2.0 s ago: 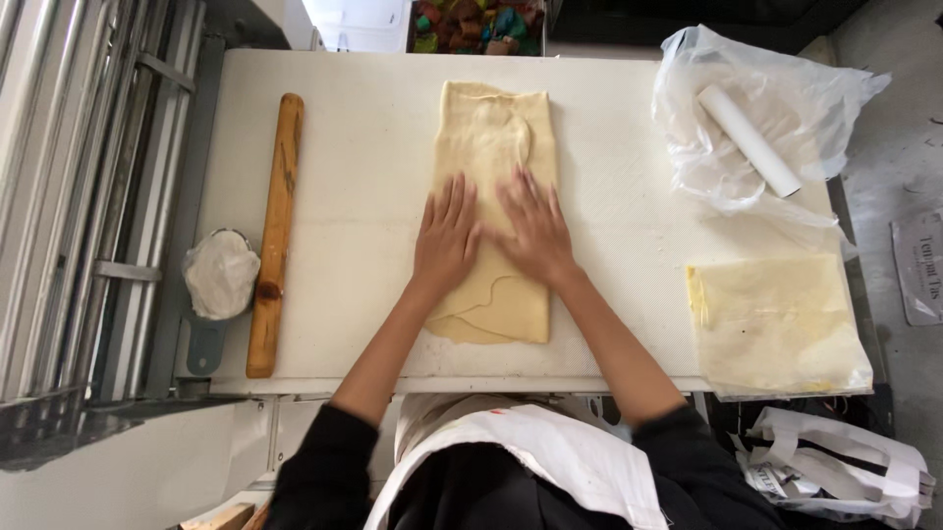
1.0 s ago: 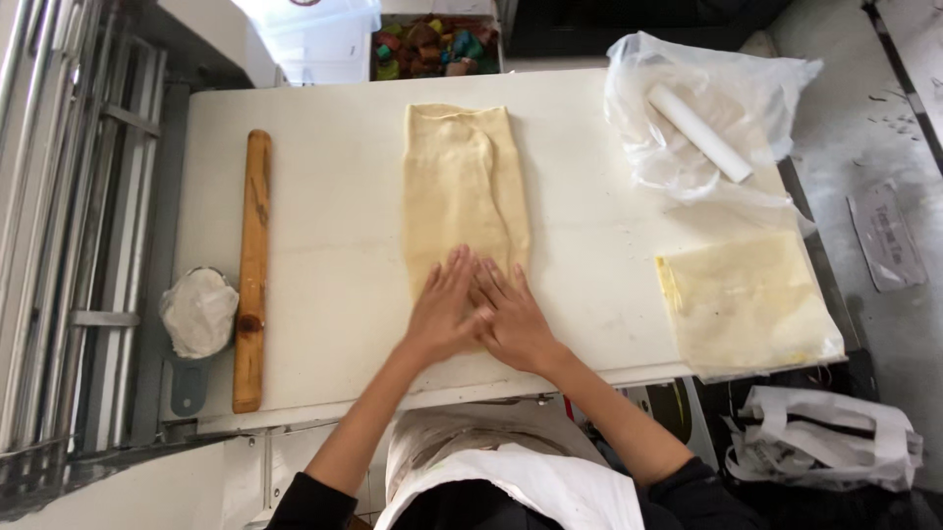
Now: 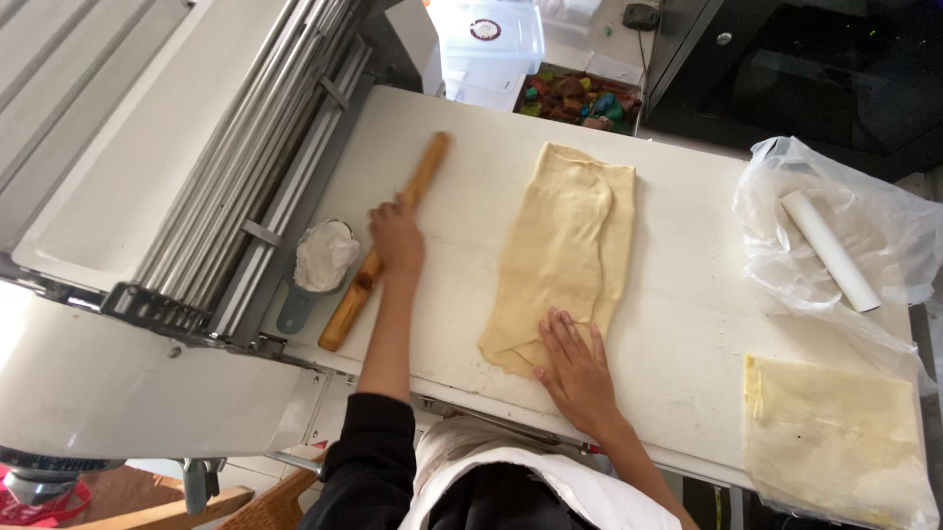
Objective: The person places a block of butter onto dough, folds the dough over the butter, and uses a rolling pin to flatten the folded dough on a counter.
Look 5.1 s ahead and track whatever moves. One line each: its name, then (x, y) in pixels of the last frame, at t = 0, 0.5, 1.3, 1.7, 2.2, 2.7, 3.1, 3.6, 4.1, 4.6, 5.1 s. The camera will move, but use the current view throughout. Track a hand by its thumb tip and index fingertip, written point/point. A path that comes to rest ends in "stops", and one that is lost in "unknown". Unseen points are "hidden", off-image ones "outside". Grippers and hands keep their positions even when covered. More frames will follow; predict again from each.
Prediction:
wooden rolling pin: (386, 240) (596, 287) (607, 189) (605, 198) (613, 159) (614, 136) (616, 129) (613, 139) (602, 195) (600, 183) (596, 207)
left hand: (405, 219)/(397, 193) (572, 285)/(582, 258) (552, 156)/(549, 132) (554, 210)/(557, 166) (554, 171)/(555, 129) (562, 153)/(552, 106) (548, 155)/(547, 122) (544, 170)/(539, 132) (528, 227)/(521, 194) (531, 192)/(536, 156) (516, 226)/(525, 200)
right hand: (537, 368)/(545, 321) (633, 316)/(648, 294) (677, 178)/(684, 170) (639, 225)/(644, 195) (644, 193)/(653, 161) (646, 158)/(657, 138) (641, 184)/(649, 158) (637, 196)/(650, 168) (661, 252)/(673, 226) (665, 216)/(669, 195) (650, 263)/(655, 232)

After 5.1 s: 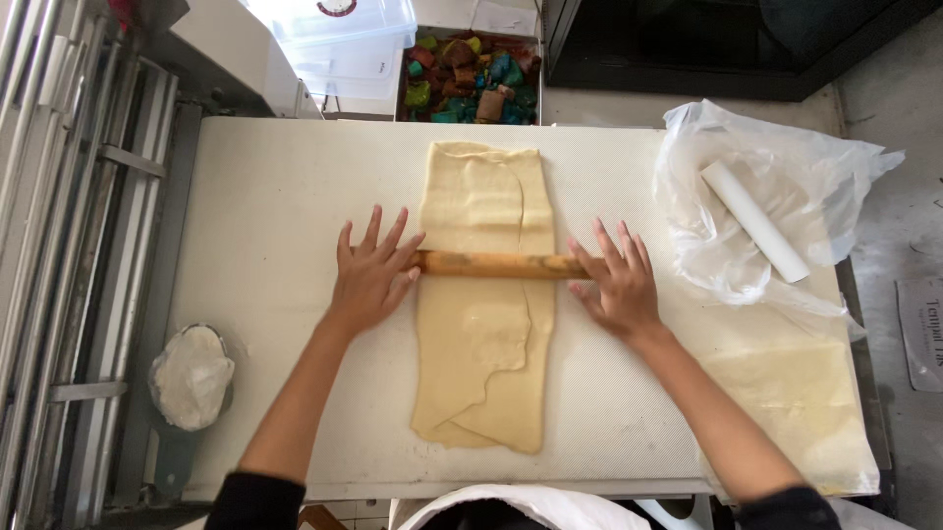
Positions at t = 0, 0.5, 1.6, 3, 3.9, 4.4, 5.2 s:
wooden rolling pin: (494, 265) (492, 234) (498, 219) (474, 343) (479, 401) stops
folded sheet of dough: (485, 296) (485, 296) (485, 296) (485, 296) (485, 296) (485, 302) (486, 322)
left hand: (415, 268)/(419, 232) (410, 234)/(415, 202) (421, 219)/(409, 182) (417, 333)/(402, 289) (389, 427)/(361, 397) (433, 422)/(406, 407) (429, 357)/(400, 298)
right hand: (572, 278)/(572, 240) (573, 244)/(575, 204) (566, 234)/(580, 190) (575, 344)/(591, 300) (562, 432)/(599, 408) (520, 438)/(545, 421) (589, 363)/(608, 320)

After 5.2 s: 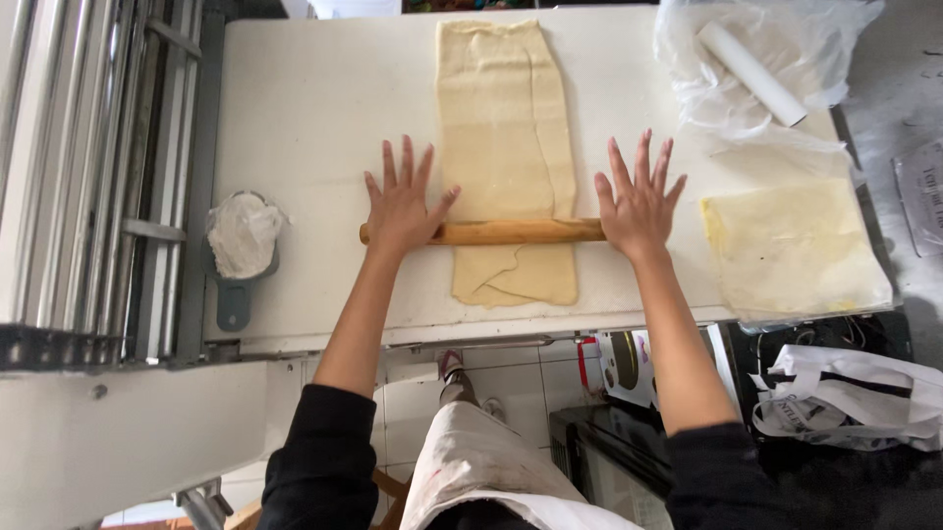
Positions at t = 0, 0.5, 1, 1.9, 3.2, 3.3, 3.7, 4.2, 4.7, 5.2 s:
wooden rolling pin: (508, 231) (503, 280) (498, 320) (696, 209) (696, 209) (696, 209) (696, 209) (696, 209) (681, 193) (684, 194)
folded sheet of dough: (507, 162) (507, 162) (507, 162) (509, 214) (521, 86) (548, 94) (479, 183) (495, 185) stops
left hand: (457, 192)/(427, 147) (440, 293)/(421, 249) (417, 321)/(434, 302) (507, 50)/(484, 25) (219, 62)/outside (210, 46)/(280, 2) (245, 117)/(301, 139) (351, 143)/(319, 157) (329, 170)/(287, 129) (376, 190)/(330, 158)
right hand: (599, 178)/(612, 143) (601, 294)/(601, 263) (574, 333)/(584, 302) (651, 234)/(690, 210) (756, 162)/(689, 105) (732, 174)/(675, 110) (643, 201)/(599, 180) (623, 183)/(639, 171) (639, 173)/(650, 145) (649, 185)/(677, 156)

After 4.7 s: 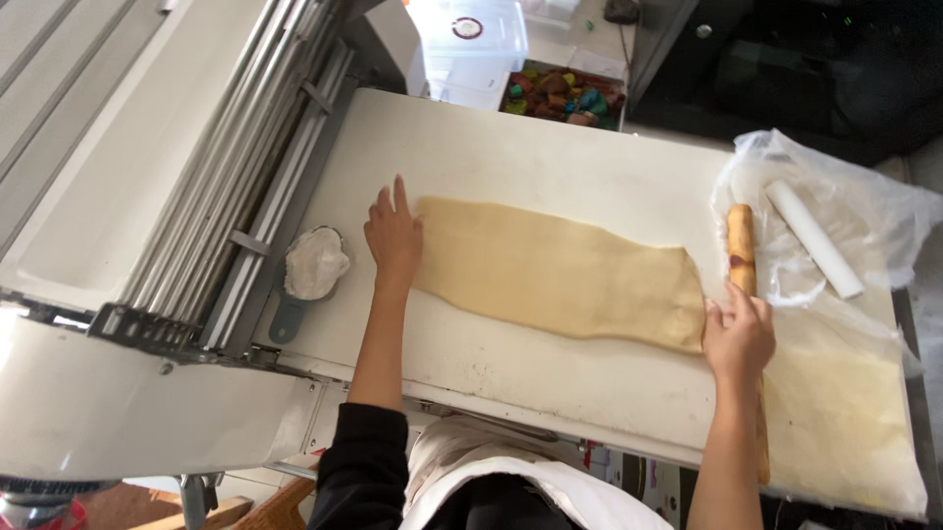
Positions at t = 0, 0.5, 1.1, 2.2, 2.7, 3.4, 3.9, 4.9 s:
wooden rolling pin: (746, 339) (748, 341) (553, 269) (524, 188) (530, 182) (521, 220) (523, 239) (597, 298)
left hand: (425, 221)/(403, 180) (459, 251)/(429, 212) (508, 237)/(497, 190) (458, 143)/(447, 108) (481, 137)/(465, 98) (447, 196)/(440, 170) (466, 171)/(458, 127) (515, 284)/(518, 255)
right hand: (707, 306)/(724, 284) (714, 321)/(749, 301) (568, 301)/(584, 275) (586, 177)/(596, 153) (593, 155)/(604, 140) (602, 224)/(604, 204) (591, 185)/(601, 155) (654, 324)/(665, 298)

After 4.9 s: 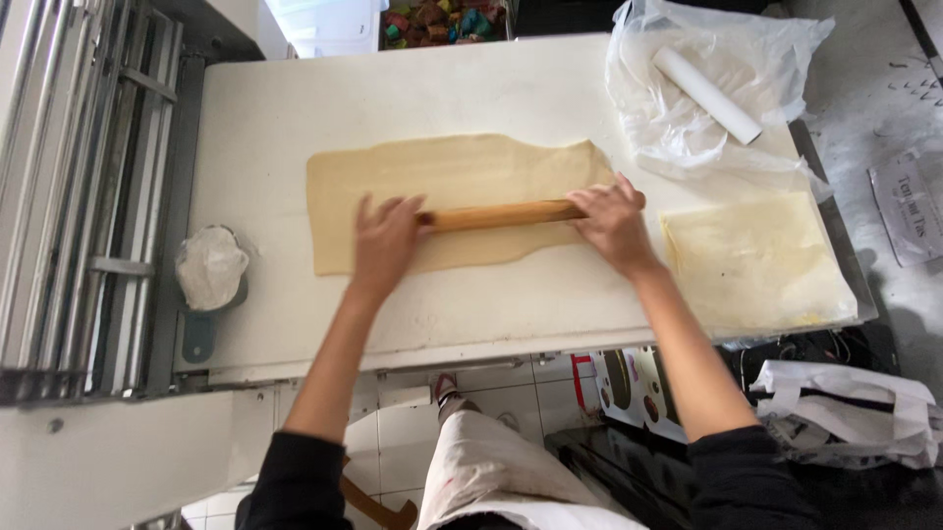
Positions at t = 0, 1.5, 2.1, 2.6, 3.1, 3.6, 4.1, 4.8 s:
wooden rolling pin: (504, 215) (488, 139) (511, 184) (514, 208) (520, 266) (483, 194) (521, 187) (547, 181)
left hand: (427, 230)/(420, 201) (461, 125)/(437, 82) (466, 180)/(440, 150) (473, 197)/(438, 147) (452, 283)/(469, 255) (460, 137)/(486, 129) (547, 152)/(575, 121) (545, 176)/(589, 132)
right hand: (567, 224)/(569, 195) (564, 84)/(567, 68) (582, 149)/(596, 125) (592, 140)/(611, 104) (613, 274)/(631, 234) (483, 296)/(495, 264) (475, 242)/(541, 218) (533, 246)/(586, 228)

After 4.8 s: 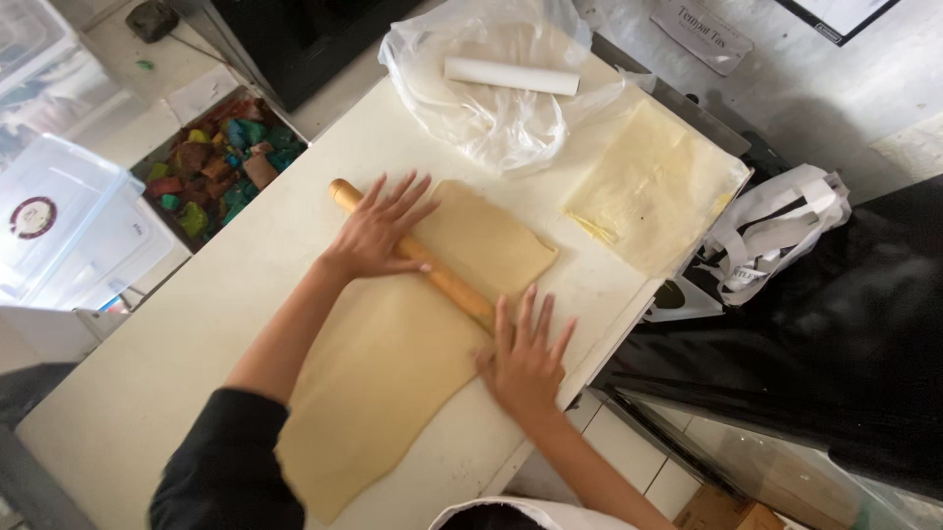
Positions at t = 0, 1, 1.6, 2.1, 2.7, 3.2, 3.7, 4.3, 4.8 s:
wooden rolling pin: (439, 272) (482, 204) (471, 221) (491, 173) (346, 371) (294, 358) (293, 352) (255, 329) (255, 328)
left hand: (431, 264)/(436, 195) (493, 140)/(481, 70) (465, 198)/(475, 125) (470, 64)/(462, 23) (288, 406)/(230, 393) (274, 379)/(189, 363) (283, 386)/(201, 351) (194, 340)/(130, 323) (151, 331)/(91, 325)
right hand: (476, 343)/(506, 292) (553, 226)/(573, 186) (524, 278)/(545, 233) (556, 225)/(583, 209) (425, 322)/(419, 283) (310, 275)/(286, 241) (342, 307)/(295, 279) (269, 259)/(247, 223) (249, 250)/(241, 215)

